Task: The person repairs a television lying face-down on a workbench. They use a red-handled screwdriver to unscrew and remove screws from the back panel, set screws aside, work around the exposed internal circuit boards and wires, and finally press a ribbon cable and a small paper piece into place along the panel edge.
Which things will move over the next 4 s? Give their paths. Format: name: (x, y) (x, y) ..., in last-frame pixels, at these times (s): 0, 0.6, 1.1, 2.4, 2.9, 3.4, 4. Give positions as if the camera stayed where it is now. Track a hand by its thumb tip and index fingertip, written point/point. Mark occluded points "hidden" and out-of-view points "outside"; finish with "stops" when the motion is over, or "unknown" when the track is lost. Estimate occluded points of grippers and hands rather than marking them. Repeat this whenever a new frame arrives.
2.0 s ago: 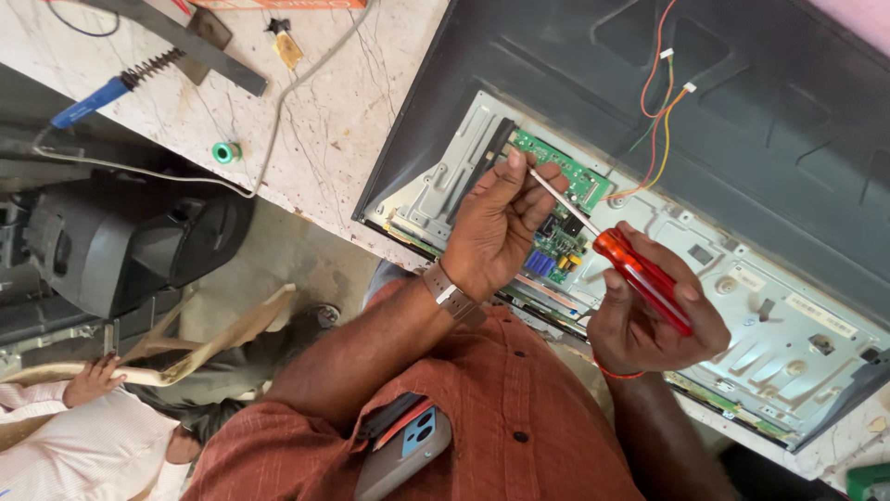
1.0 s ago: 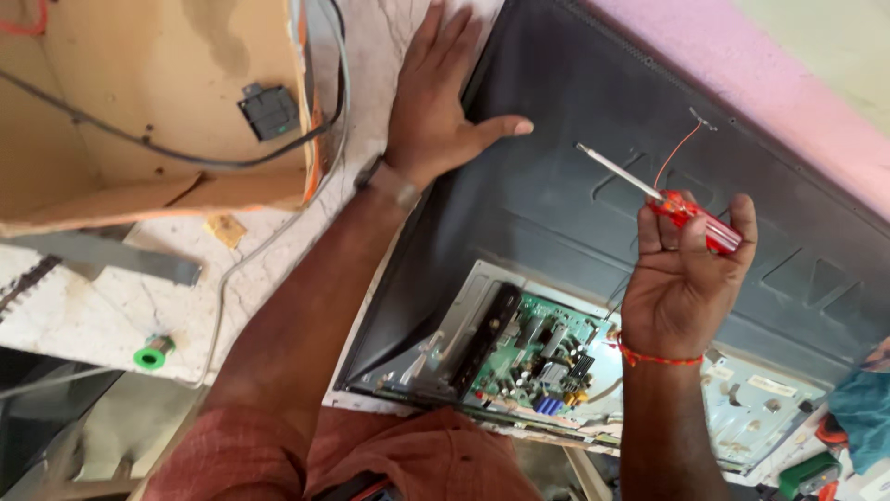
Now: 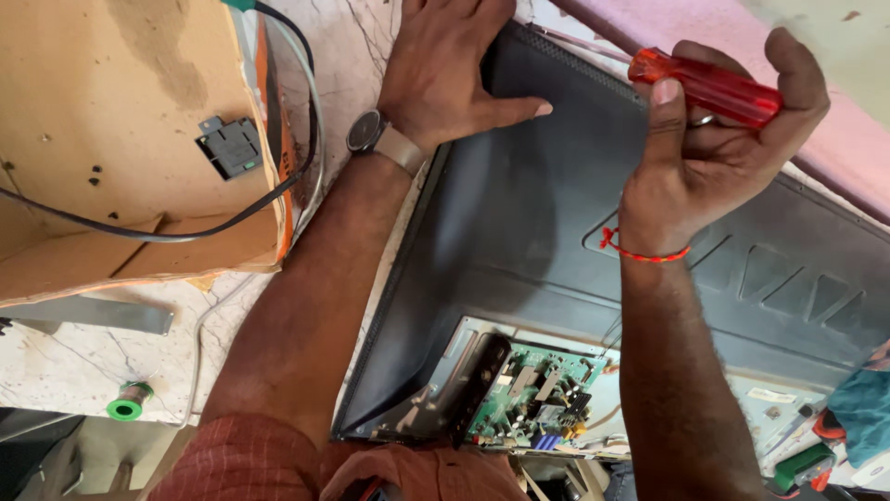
red-handled screwdriver: (665, 72) (636, 75) (595, 50) (618, 56) (626, 49) (632, 55) (673, 11)
left hand: (536, 105)/(515, 1) (536, 106)/(508, 24) (537, 95)/(517, 23) (556, 99)/(541, 34) (563, 101)/(546, 35) (568, 100)/(551, 36) (610, 80)/outside
right hand: (663, 96)/(764, 59) (635, 107)/(733, 54) (578, 80)/outside (623, 85)/(631, 38) (620, 81)/(655, 31) (610, 73)/(662, 7) (664, 24)/(658, 16)

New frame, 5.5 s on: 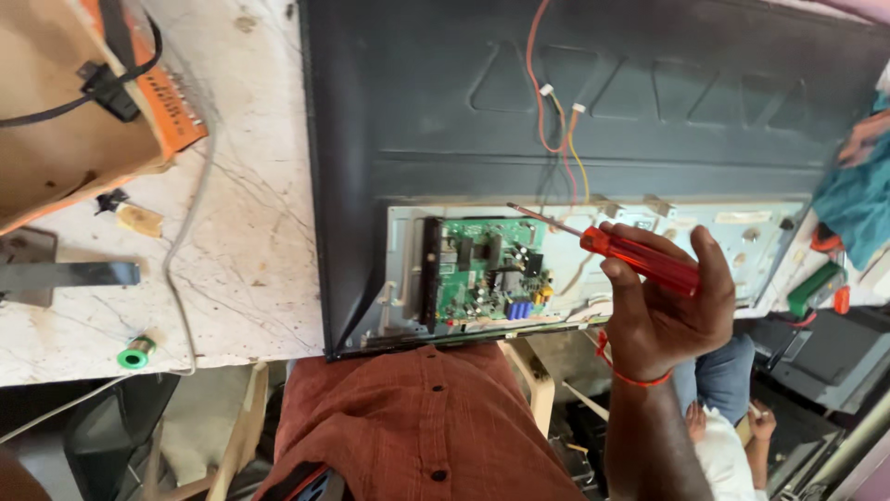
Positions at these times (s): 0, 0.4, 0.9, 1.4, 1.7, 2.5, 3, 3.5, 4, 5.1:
red-handled screwdriver: (609, 245) (635, 249) (721, 226) (724, 238) (721, 239) (687, 208) (740, 142) (700, 27) outside outside
small dark screw: hidden hidden hidden (557, 206) (566, 203) (573, 197) (611, 114) outside hidden hidden
left hand: (61, 181)/(44, 175) (111, 296)/(90, 299) (518, 206)/(511, 202) (553, 209)/(548, 203) (557, 205)/(549, 198) (578, 209)/(568, 189) (545, 60)/(527, 3) (530, 34)/outside (547, 33)/outside unknown
right hand: (609, 256)/(694, 230) (646, 258)/(732, 228) (747, 244)/(845, 201) (760, 254)/(855, 224) (754, 257)/(848, 227) (737, 218)/(778, 179) (783, 149)/(826, 119) (726, 35)/(809, 2) (675, 6)/outside outside

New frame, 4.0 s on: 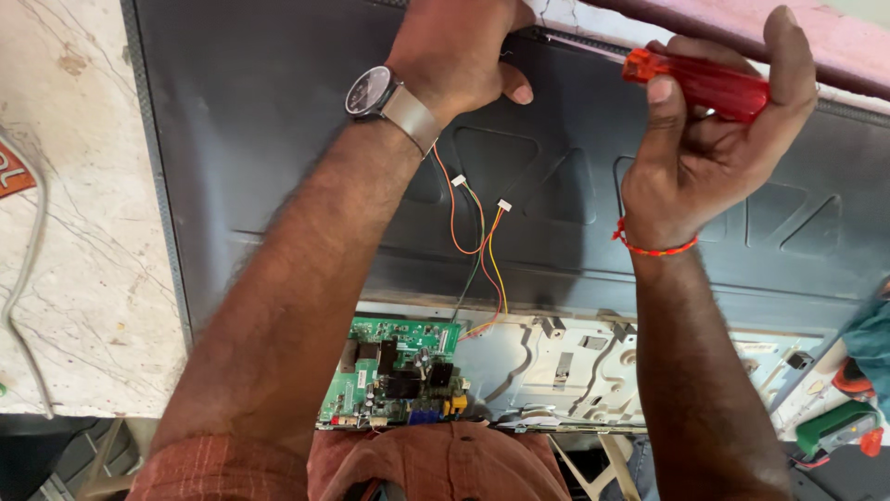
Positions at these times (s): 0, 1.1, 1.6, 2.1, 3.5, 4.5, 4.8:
red-handled screwdriver: (656, 70) (619, 35) (619, 21) (628, 26) (636, 6) (575, 266) (567, 265)
right hand: (659, 94)/(778, 44) (629, 55)/(651, 11) (623, 46)/outside (638, 40)/outside (618, 6)/outside (605, 280)/(707, 231) (595, 278)/(702, 229)

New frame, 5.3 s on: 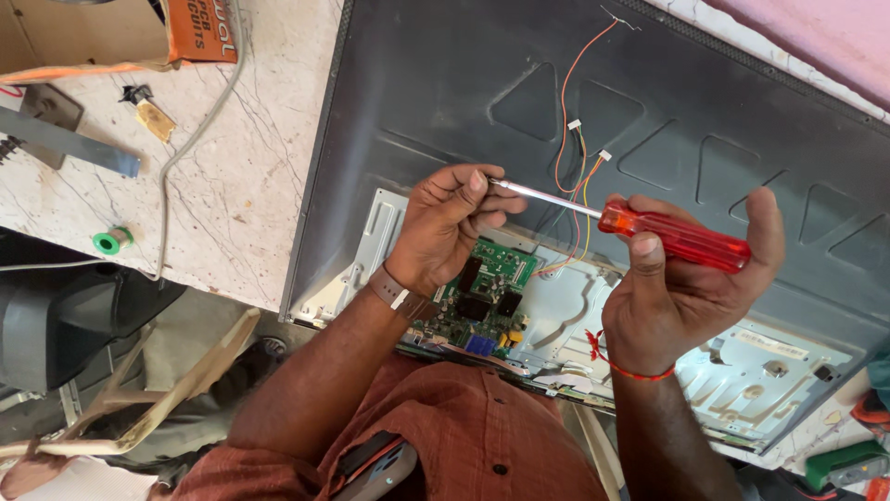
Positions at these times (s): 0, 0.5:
small dark screw: (492, 181) (510, 167)
left hand: (476, 175)/(499, 172) (489, 159)/(516, 163)
right hand: (650, 229)/(760, 206) (631, 231)/(751, 220)

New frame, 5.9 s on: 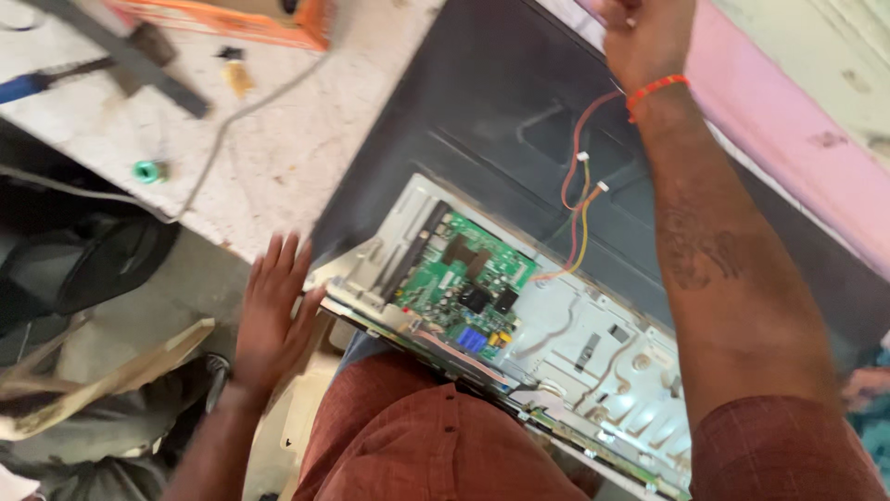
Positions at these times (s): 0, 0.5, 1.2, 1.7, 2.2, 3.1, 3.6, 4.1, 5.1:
red-handled screwdriver: hidden (550, 158) (468, 266) (529, 201) (528, 206) (526, 211) (522, 211) (518, 212) (502, 203)
left hand: (319, 293)/(306, 245) (262, 240)/(256, 217) (294, 74)/(312, 67) (280, 71)/(293, 54) (286, 86)/(293, 89) (345, 41)/(340, 43) unknown
right hand: outside (524, 177)/(530, 129) (441, 263)/(446, 255) (515, 206)/(545, 172) (515, 211)/(541, 179) (512, 218)/(541, 185) (510, 216)/(538, 184) (506, 215)/(533, 182) (490, 204)/(515, 171)

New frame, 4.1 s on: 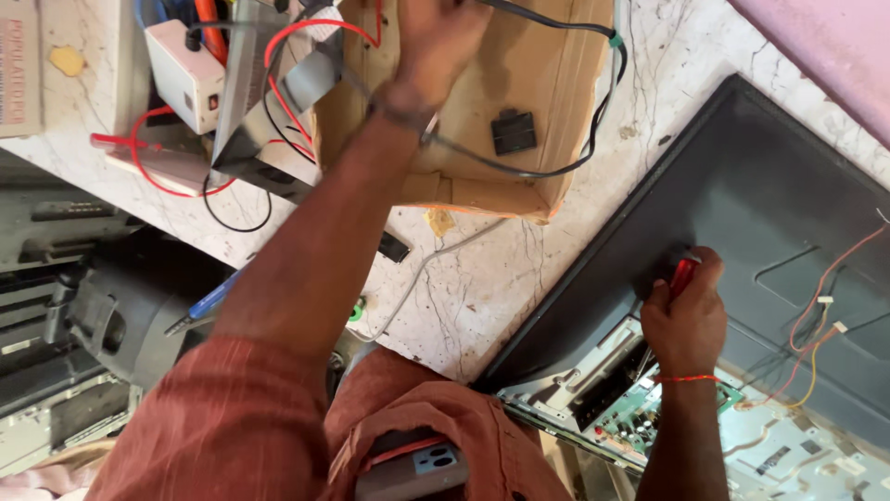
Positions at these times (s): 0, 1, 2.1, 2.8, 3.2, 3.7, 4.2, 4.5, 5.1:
red-handled screwdriver: (679, 281) (663, 273) (660, 276) (674, 284) (679, 286) stops
small black module with green circuit board: (513, 132) (513, 132) (513, 132) (506, 122) (473, 87) (479, 58) (457, 160) (451, 165) (503, 140)
left hand: outside outside/(392, 4) (406, 49)/(395, 55) (486, 142)/(480, 105) (462, 115)/(442, 76) (455, 29)/(472, 86) (452, 172)/(444, 131) (430, 147)/(422, 117) (469, 161)/(465, 131)
right hand: (663, 283)/(700, 249) (645, 271)/(683, 239) (644, 275)/(679, 242) (656, 281)/(691, 250) (659, 284)/(696, 252) (667, 285)/(700, 255) (665, 285)/(698, 254) (664, 286)/(695, 260) (664, 287)/(691, 270)

